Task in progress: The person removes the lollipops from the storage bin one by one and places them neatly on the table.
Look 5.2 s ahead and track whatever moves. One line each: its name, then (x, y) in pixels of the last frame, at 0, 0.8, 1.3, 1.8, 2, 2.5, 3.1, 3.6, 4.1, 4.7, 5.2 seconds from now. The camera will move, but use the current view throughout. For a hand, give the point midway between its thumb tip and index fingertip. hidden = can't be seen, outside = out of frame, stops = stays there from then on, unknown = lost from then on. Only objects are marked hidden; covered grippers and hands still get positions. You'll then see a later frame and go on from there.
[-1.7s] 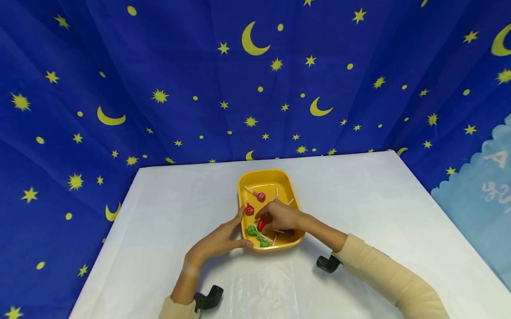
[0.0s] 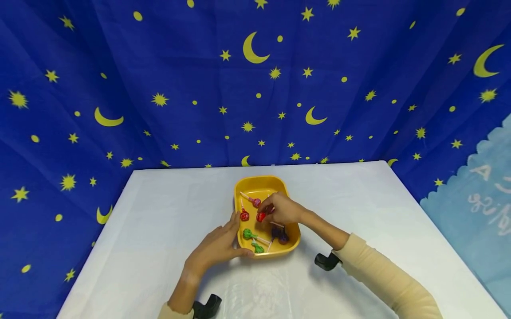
red lollipop: (262, 216) (276, 197) (285, 188) (296, 186) (298, 187) (303, 192) stops
left hand: (245, 232) (245, 237) (242, 240) stops
right hand: (259, 219) (273, 199) (282, 190) (292, 188) (295, 189) (301, 194) (302, 196) (302, 196) (301, 195) (299, 189) (283, 189)

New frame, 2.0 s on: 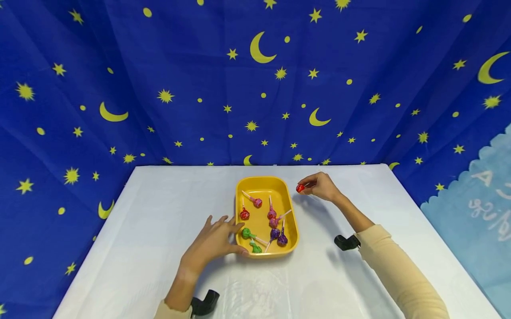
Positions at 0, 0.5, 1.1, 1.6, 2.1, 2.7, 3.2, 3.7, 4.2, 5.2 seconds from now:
right hand: (298, 190) (303, 194) (303, 197) (303, 197) (303, 196) (301, 190) (285, 189) (272, 199) (267, 212) (267, 222)

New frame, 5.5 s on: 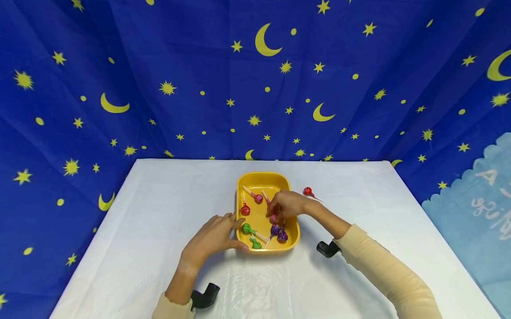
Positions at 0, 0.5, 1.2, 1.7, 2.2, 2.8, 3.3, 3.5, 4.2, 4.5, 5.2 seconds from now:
pink lollipop: (274, 218) (273, 218) (271, 215) (281, 202) (302, 191) (312, 205) stops
right hand: (270, 218) (270, 219) (270, 215) (278, 202) (298, 193) (307, 204) stops

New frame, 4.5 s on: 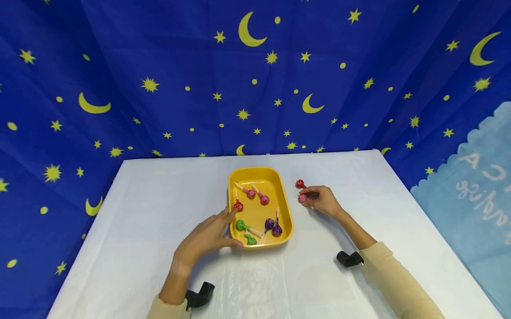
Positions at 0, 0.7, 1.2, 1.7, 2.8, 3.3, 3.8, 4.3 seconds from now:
right hand: (299, 199) (298, 200) (296, 196) (297, 194) (252, 199) (240, 214) (237, 223) (237, 229)

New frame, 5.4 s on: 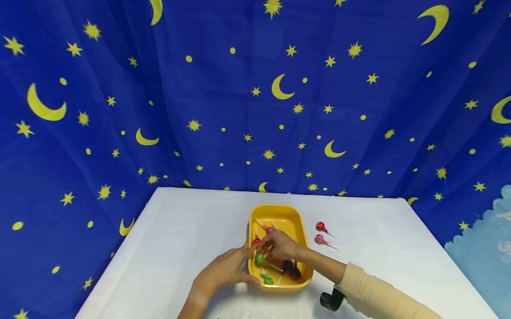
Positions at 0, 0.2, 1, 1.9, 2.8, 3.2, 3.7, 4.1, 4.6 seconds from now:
green lollipop: (261, 260) (262, 259) (272, 247) (294, 239) (319, 242) (323, 250) stops
right hand: (260, 260) (259, 258) (270, 248) (293, 239) (317, 242) (323, 250) stops

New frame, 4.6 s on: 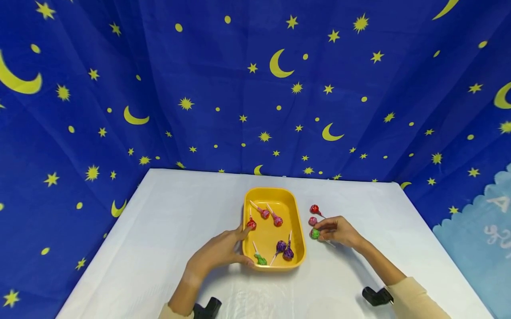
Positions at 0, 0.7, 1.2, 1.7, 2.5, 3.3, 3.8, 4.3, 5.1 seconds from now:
right hand: (316, 234) (318, 228) (313, 220) (299, 217) (264, 239) (262, 251) (257, 259) (259, 259) (256, 264)

